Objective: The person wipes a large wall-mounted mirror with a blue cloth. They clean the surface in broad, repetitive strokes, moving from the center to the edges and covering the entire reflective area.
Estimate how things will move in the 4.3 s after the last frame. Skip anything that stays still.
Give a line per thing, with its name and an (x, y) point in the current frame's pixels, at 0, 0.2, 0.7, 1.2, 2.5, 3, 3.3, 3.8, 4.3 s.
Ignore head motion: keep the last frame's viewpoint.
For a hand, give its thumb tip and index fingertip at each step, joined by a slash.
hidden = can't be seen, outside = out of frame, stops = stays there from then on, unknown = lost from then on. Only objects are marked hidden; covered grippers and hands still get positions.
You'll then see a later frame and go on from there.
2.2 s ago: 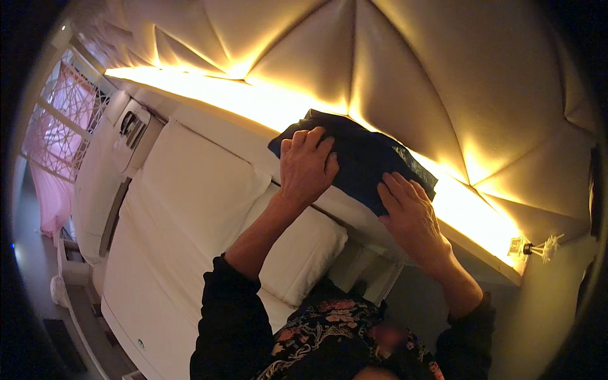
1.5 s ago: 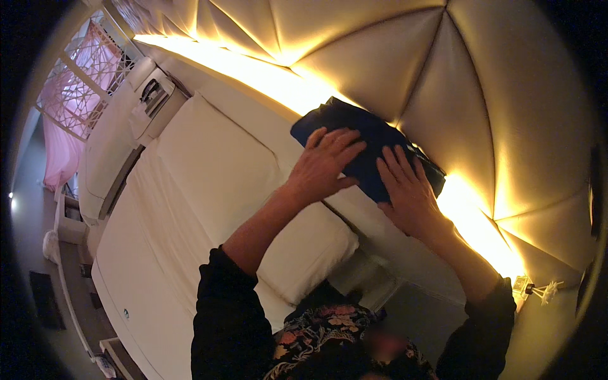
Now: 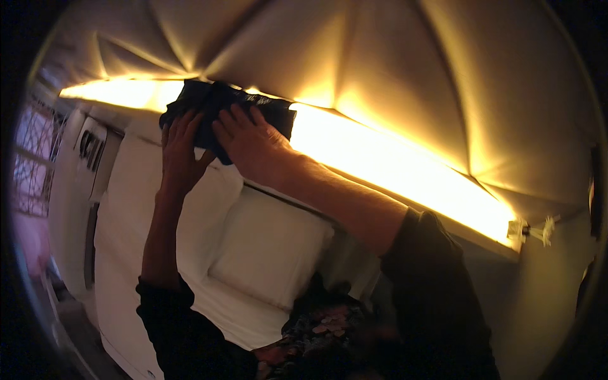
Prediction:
blue cleaning cloth: (220, 114) (277, 134) (464, 200) (478, 252) (542, 294) (522, 235) (520, 240) (507, 231) (521, 237)
small diffuser bottle with white flowers: (525, 231) (525, 231) (525, 231) (525, 231) (511, 218) (484, 201) (491, 208) (488, 202) (489, 204)
left hand: (210, 151)/(201, 113) (259, 171)/(254, 129) (433, 227)/(461, 197) (454, 264)/(472, 248) (494, 226)/(495, 195) (461, 214)/(458, 175) (468, 219)/(468, 177) (461, 211)/(460, 175) (464, 210)/(464, 176)
right hand: (236, 151)/(219, 122) (297, 178)/(279, 142) (457, 233)/(467, 210) (467, 275)/(481, 263) (545, 302)/(555, 288) (519, 251)/(541, 236) (501, 253)/(526, 232) (485, 247)/(499, 239) (506, 244)/(519, 239)

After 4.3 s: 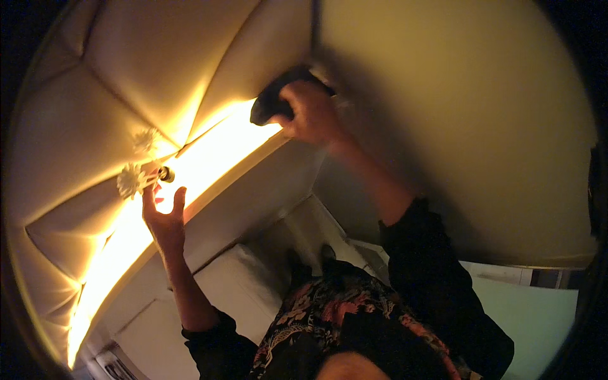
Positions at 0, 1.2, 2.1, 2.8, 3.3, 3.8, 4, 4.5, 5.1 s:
blue cleaning cloth: (283, 95) (256, 215) (334, 128) (241, 174) (259, 236) (289, 246) (273, 256) (289, 272) (175, 219)
small diffuser bottle with white flowers: (165, 174) (163, 175) (258, 106) stops
left hand: (181, 186)/(158, 173) (184, 189)/(158, 175) (253, 141)/(223, 118) (206, 172)/(200, 161) (243, 254)/(249, 249) (279, 260)/(279, 246) (260, 265)/(251, 254) (284, 282)/(286, 272) (124, 281)/(112, 283)
right hand: (275, 121)/(283, 99) (280, 223)/(272, 197) (335, 133)/(349, 121) (233, 198)/(242, 174) (267, 252)/(264, 234) (280, 229)/(271, 237) (292, 245)/(275, 258) (299, 252)/(290, 245) (195, 173)/(186, 149)

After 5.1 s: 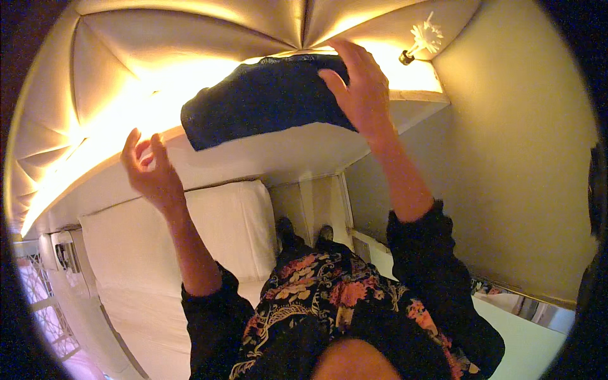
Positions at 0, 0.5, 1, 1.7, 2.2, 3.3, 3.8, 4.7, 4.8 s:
blue cleaning cloth: (271, 97) (280, 97) (278, 96) (275, 93) (168, 118) (340, 214) (540, 166) hidden (592, 211)
left hand: (156, 133)/(138, 130) (213, 107)/(201, 98) (258, 120)/(250, 89) (264, 122)/(253, 88) (152, 151)/(143, 130) (332, 193)/(338, 200) (510, 180)/(528, 165) unknown
right hand: (325, 69)/(334, 46) (293, 116)/(292, 86) (324, 133)/(316, 99) (318, 125)/(307, 84) (193, 140)/(188, 119) (351, 203)/(349, 193) (506, 238)/(546, 217) unknown

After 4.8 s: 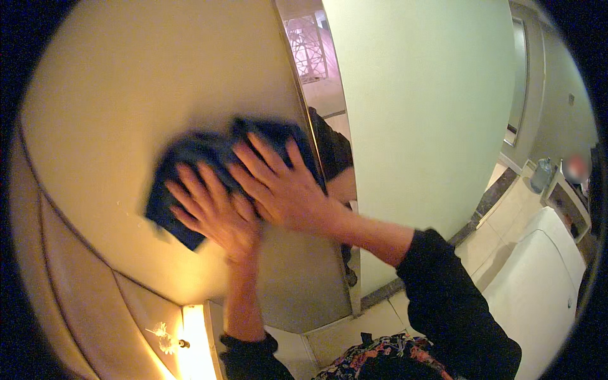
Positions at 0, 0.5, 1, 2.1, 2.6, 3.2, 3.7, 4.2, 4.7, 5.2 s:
blue cleaning cloth: (228, 171) (147, 41) (185, 104) (175, 257) (203, 236) (276, 277) (238, 200) (303, 243) (319, 118) (331, 248)
left hand: (242, 187)/(200, 160) (162, 42)/(137, 19) (223, 135)/(177, 97) (193, 263)/(172, 276) (219, 248)/(193, 253) (281, 275)/(270, 270) (253, 212)/(231, 199) (317, 256)/(301, 245) (340, 149)/(313, 127) (343, 264)/(335, 256)
right hand: (251, 200)/(237, 170) (179, 41)/(168, 2) (234, 127)/(198, 81) (196, 273)/(180, 264) (228, 250)/(209, 240) (300, 289)/(289, 285) (270, 226)/(265, 214) (331, 262)/(328, 250) (344, 152)/(351, 112) (350, 252)/(350, 230)

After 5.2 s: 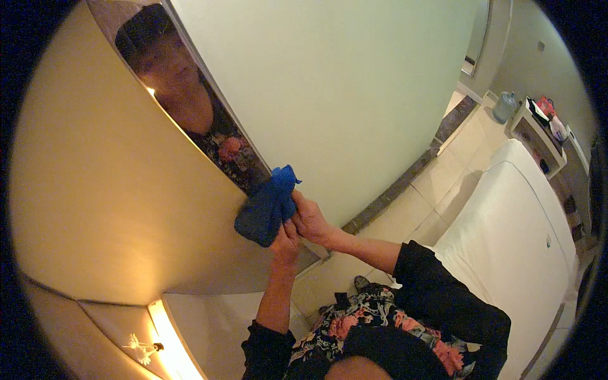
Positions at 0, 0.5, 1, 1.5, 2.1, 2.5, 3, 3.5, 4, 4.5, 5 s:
blue cleaning cloth: (269, 206) (201, 159) (284, 217) (300, 226) (298, 217) (314, 232) (282, 227) (243, 247) (199, 281) (182, 257) (267, 231)
left hand: (288, 221)/(278, 213) (202, 153)/(171, 141) (289, 227)/(277, 223) (303, 234)/(292, 231) (300, 227)/(294, 225) (312, 241)/(311, 241) (279, 233)/(275, 235) (244, 255)/(237, 256) (201, 288)/(197, 288) (187, 268)/(181, 265) (275, 239)/(263, 231)
right hand: (289, 209)/(284, 183) (220, 138)/(217, 96) (300, 217)/(301, 199) (312, 227)/(313, 212) (310, 219)/(311, 201) (325, 235)/(328, 232) (295, 231)/(299, 229) (257, 250)/(257, 240) (206, 287)/(208, 279) (202, 264)/(202, 251) (277, 238)/(275, 231)

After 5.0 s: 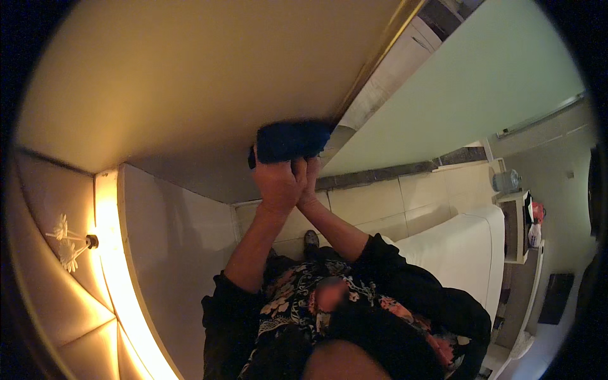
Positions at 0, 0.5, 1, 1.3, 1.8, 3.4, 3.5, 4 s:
blue cleaning cloth: (290, 141) (306, 122) (303, 157) (304, 174) (302, 161) (212, 157) (233, 157) (323, 176)
left hand: (301, 155)/(293, 138) (325, 143)/(312, 121) (318, 175)/(302, 165) (311, 180)/(298, 176) (314, 165)/(299, 159) (186, 152)/(179, 147) (207, 152)/(194, 149) (320, 167)/(293, 152)
right hand: (291, 154)/(292, 146) (308, 148)/(307, 143) (302, 175)/(300, 170) (301, 197)/(301, 189) (351, 230)/(350, 227) (330, 221)/(329, 220) (324, 217)/(322, 215) (289, 222)/(285, 225)

